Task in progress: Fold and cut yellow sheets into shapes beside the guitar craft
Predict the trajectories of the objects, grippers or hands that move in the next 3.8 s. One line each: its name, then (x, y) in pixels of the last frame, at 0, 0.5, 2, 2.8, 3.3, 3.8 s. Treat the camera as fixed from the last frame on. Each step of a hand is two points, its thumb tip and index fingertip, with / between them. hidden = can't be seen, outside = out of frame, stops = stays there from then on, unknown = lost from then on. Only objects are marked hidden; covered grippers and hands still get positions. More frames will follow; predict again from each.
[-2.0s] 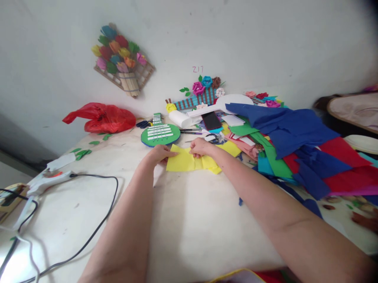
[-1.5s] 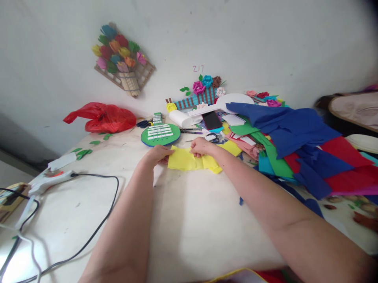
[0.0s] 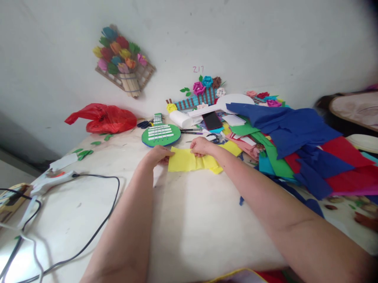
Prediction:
yellow crepe paper sheet: (188, 161) (188, 162) (195, 158) (198, 156) stops
black-handled scissors: (209, 139) (209, 139) (204, 140) (205, 139) (205, 133) (211, 116)
left hand: (178, 155)/(172, 154) (179, 156)/(172, 154) (183, 155)/(184, 157) (194, 160)/(194, 152) (194, 159)/(193, 150) (194, 157)/(192, 149)
right hand: (192, 154)/(190, 152) (184, 147)/(184, 145) (212, 139)/(210, 137) (214, 141)/(213, 137) (211, 133)/(209, 132) (213, 120)/(212, 121)

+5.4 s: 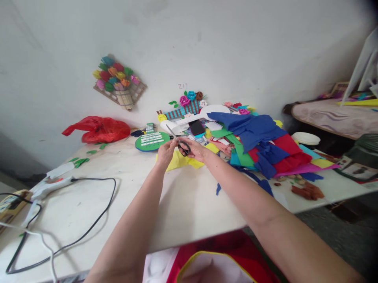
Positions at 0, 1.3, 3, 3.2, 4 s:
black-handled scissors: (179, 143) (181, 145) (183, 150) stops
left hand: (175, 139)/(179, 144) (158, 153)/(153, 158) unknown
right hand: (180, 145)/(176, 141) (172, 147)/(177, 147) (181, 152)/(181, 149) stops

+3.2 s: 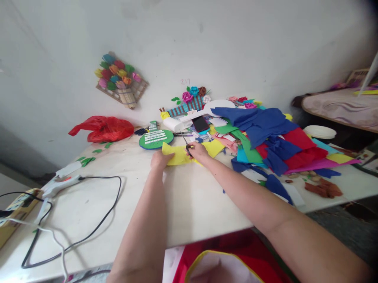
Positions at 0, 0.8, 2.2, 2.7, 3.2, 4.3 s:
yellow crepe paper sheet: hidden (179, 155) (185, 155) (185, 155) (185, 155) (181, 147)
black-handled scissors: (188, 147) (187, 147) (205, 145) (205, 143) (205, 144) (198, 130)
right hand: (185, 148)/(186, 146) (186, 149)/(186, 146) (210, 145)/(209, 143) (209, 147)/(207, 144) (207, 147)/(208, 145) (200, 136)/(199, 131)

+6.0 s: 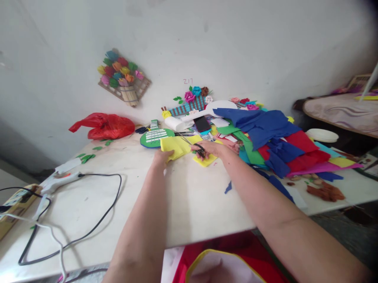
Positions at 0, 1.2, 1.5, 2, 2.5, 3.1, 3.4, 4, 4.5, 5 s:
yellow crepe paper sheet: (175, 146) (168, 144) stops
black-handled scissors: (195, 147) (190, 150) (188, 151) stops
left hand: (176, 151)/(173, 147) (171, 147)/(169, 144) stops
right hand: (189, 147)/(194, 154) (190, 146)/(188, 157) (187, 147)/(186, 156) stops

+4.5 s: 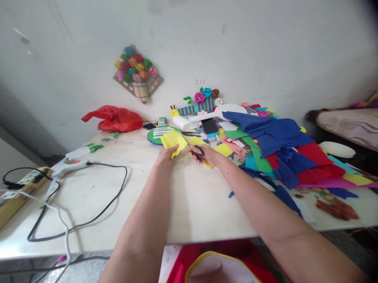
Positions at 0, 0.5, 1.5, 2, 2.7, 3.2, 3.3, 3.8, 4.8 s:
yellow crepe paper sheet: (174, 141) (173, 142) (176, 143) (175, 143) (176, 147) (178, 149) stops
left hand: (179, 145)/(176, 142) (178, 145)/(175, 142) (182, 146)/(179, 144) (181, 146)/(178, 143) (172, 141)/(170, 138) (171, 139)/(166, 135) (173, 139)/(169, 135) (174, 139)/(170, 144) (174, 139)/(169, 147)
right hand: (191, 147)/(188, 153) (190, 149)/(190, 154) (191, 148)/(189, 153) (189, 150)/(191, 153) (191, 151)/(194, 154) (194, 153)/(195, 155) (194, 153)/(196, 155) (194, 152)/(195, 156) (195, 152)/(193, 154)

